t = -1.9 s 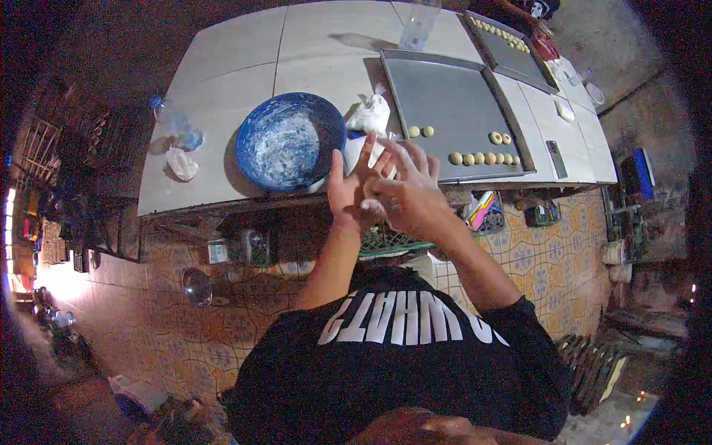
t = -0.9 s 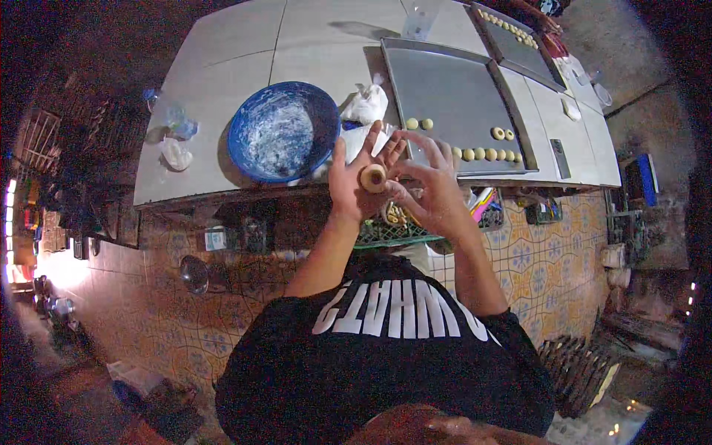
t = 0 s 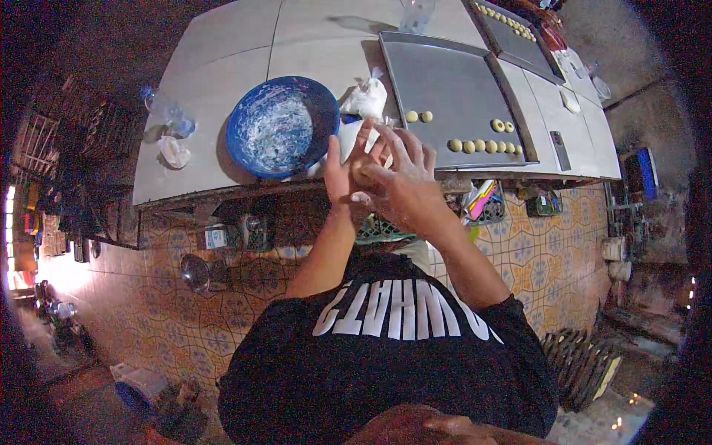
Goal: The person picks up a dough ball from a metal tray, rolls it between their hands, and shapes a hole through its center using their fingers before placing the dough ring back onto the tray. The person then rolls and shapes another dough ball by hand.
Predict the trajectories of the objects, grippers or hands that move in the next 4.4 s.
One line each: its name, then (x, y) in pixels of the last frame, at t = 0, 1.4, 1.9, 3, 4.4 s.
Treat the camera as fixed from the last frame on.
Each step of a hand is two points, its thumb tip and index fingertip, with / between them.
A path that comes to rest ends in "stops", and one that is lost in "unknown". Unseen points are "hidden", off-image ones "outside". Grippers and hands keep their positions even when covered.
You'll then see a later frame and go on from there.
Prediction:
pale dough ring: (363, 170) (359, 184) (351, 168) (344, 173) (362, 172)
left hand: (328, 138)/(371, 120) (326, 146)/(365, 132) (325, 144)/(360, 131) (313, 144)/(348, 125) (326, 144)/(365, 129)
right hand: (358, 202)/(367, 177) (360, 195)/(361, 174) (365, 193)/(360, 171) (341, 202)/(349, 182) (360, 206)/(364, 187)

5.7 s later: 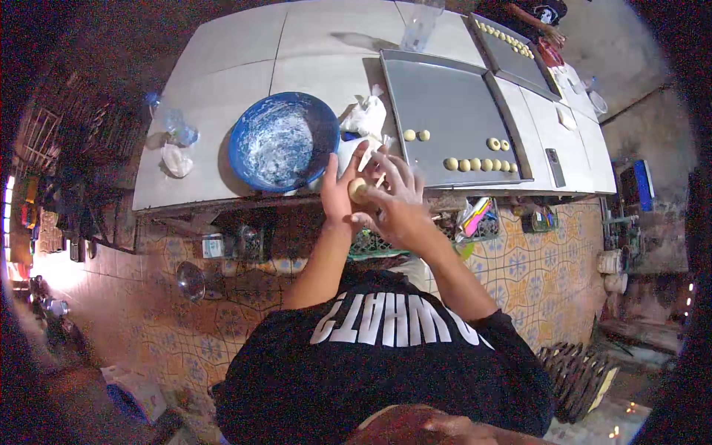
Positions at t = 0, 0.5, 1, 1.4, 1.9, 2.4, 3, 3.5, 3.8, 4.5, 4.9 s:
pale dough ring: (359, 190) (355, 187) (359, 187) (357, 191) (359, 200) (354, 193) (391, 194) (389, 186) (377, 190) (432, 168) (456, 167)
left hand: (328, 155)/(365, 144) (324, 157)/(362, 141) (323, 163)/(360, 142) (313, 166)/(353, 144) (309, 166)/(350, 143) (314, 166)/(353, 146) (352, 159)/(389, 147) (352, 158)/(388, 142) (338, 166)/(371, 144) (401, 134)/(432, 123) (427, 127)/(456, 122)
right hand: (359, 223)/(363, 195) (357, 218)/(362, 194) (354, 205)/(365, 188) (363, 210)/(356, 194) (355, 222)/(359, 200) (352, 229)/(359, 203) (382, 226)/(388, 203) (396, 218)/(395, 191) (393, 219)/(386, 193) (443, 192)/(442, 171) (475, 180)/(472, 160)

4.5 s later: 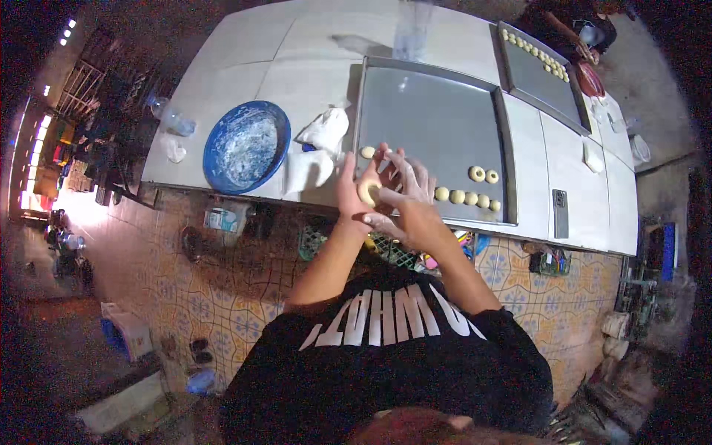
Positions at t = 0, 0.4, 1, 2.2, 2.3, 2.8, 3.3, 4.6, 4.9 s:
pale dough ring: (369, 192) (409, 196) (427, 199) (456, 204) (461, 187) (460, 208) (468, 198) (464, 208) (435, 194)
left hand: (347, 152)/(385, 143) (381, 147)/(418, 144) (403, 148)/(437, 151) (436, 152)/(464, 161) (435, 152)/(465, 160) (431, 154)/(466, 160) (442, 157)/(475, 163) (452, 162)/(481, 175) (435, 162)/(448, 179)
right hand: (369, 221)/(379, 198) (413, 215)/(420, 192) (428, 214)/(431, 197) (448, 231)/(457, 205) (448, 229)/(458, 202) (451, 231)/(459, 205) (455, 230)/(464, 209) (460, 226)/(467, 209) (511, 211)/(511, 203)

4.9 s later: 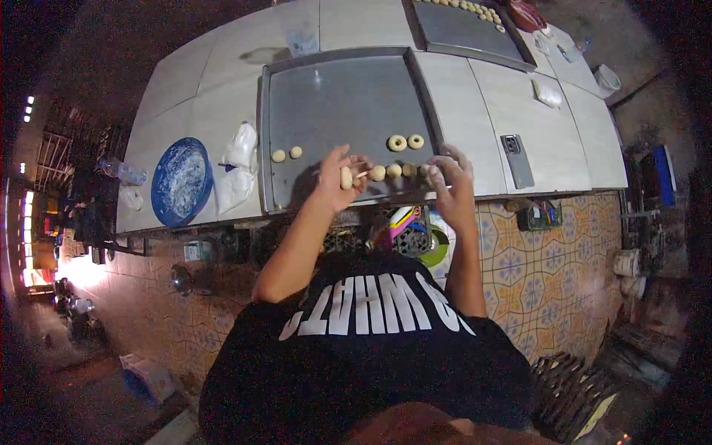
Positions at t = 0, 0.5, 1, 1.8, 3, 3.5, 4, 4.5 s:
pale dough ring: (346, 178) (358, 151) (374, 142) stops
left hand: (341, 146)/(362, 158) (363, 135)/(367, 143) (371, 131)/(374, 130) (376, 158)/(374, 136) (322, 177)/(318, 155) (331, 188)/(327, 169) (338, 176)/(346, 168) (339, 163)/(367, 162)
right hand: (431, 171)/(432, 163) (439, 177)/(441, 172) (439, 177)/(441, 173) (432, 178)/(436, 173) (405, 175)/(408, 170) (371, 189)/(373, 181) (381, 193)/(385, 178) (369, 177)/(379, 150)

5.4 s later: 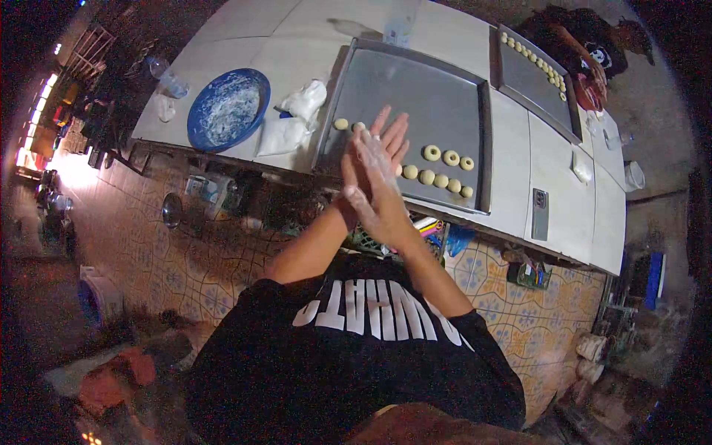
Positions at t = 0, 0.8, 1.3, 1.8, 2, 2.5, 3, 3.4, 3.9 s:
left hand: (364, 131)/(393, 115) (357, 180)/(366, 112) (350, 159)/(382, 114) (354, 143)/(376, 107) (351, 147)/(381, 118) (355, 131)/(399, 115) (365, 139)/(404, 124) (366, 136)/(414, 127) (365, 137)/(408, 122)
right hand: (350, 183)/(363, 138) (360, 195)/(364, 125) (381, 176)/(399, 120) (394, 197)/(387, 132) (383, 177)/(387, 118) (355, 184)/(361, 134) (397, 206)/(405, 178) (397, 209)/(402, 182) (382, 208)/(391, 183)

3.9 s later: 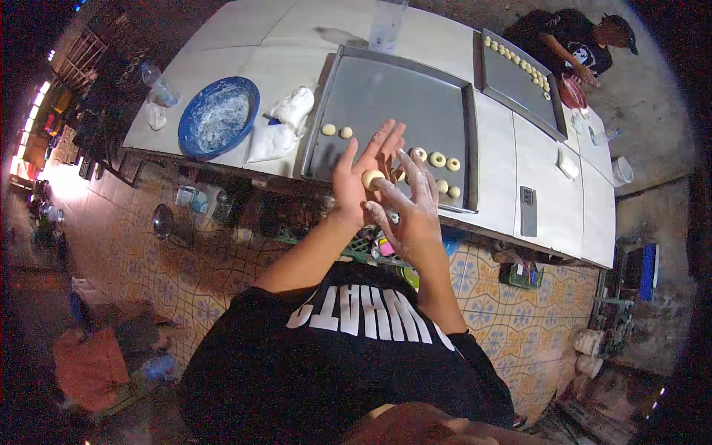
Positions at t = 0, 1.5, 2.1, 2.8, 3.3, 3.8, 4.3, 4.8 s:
pale dough ball: (373, 179) (372, 197) (368, 201) (369, 202) (364, 192) (379, 196) (392, 198) (402, 200)
left hand: (352, 137)/(394, 123) (347, 141)/(393, 132) (353, 150)/(395, 147) (359, 146)/(402, 150) (349, 143)/(393, 147) (367, 146)/(409, 156) (378, 149)/(422, 160) (395, 148)/(437, 163)
right hand: (371, 207)/(378, 182) (361, 220)/(374, 201) (362, 219)/(374, 203) (363, 220)/(377, 207) (356, 218)/(369, 199) (368, 217)/(385, 203) (380, 222)/(394, 204) (395, 217)/(408, 202)

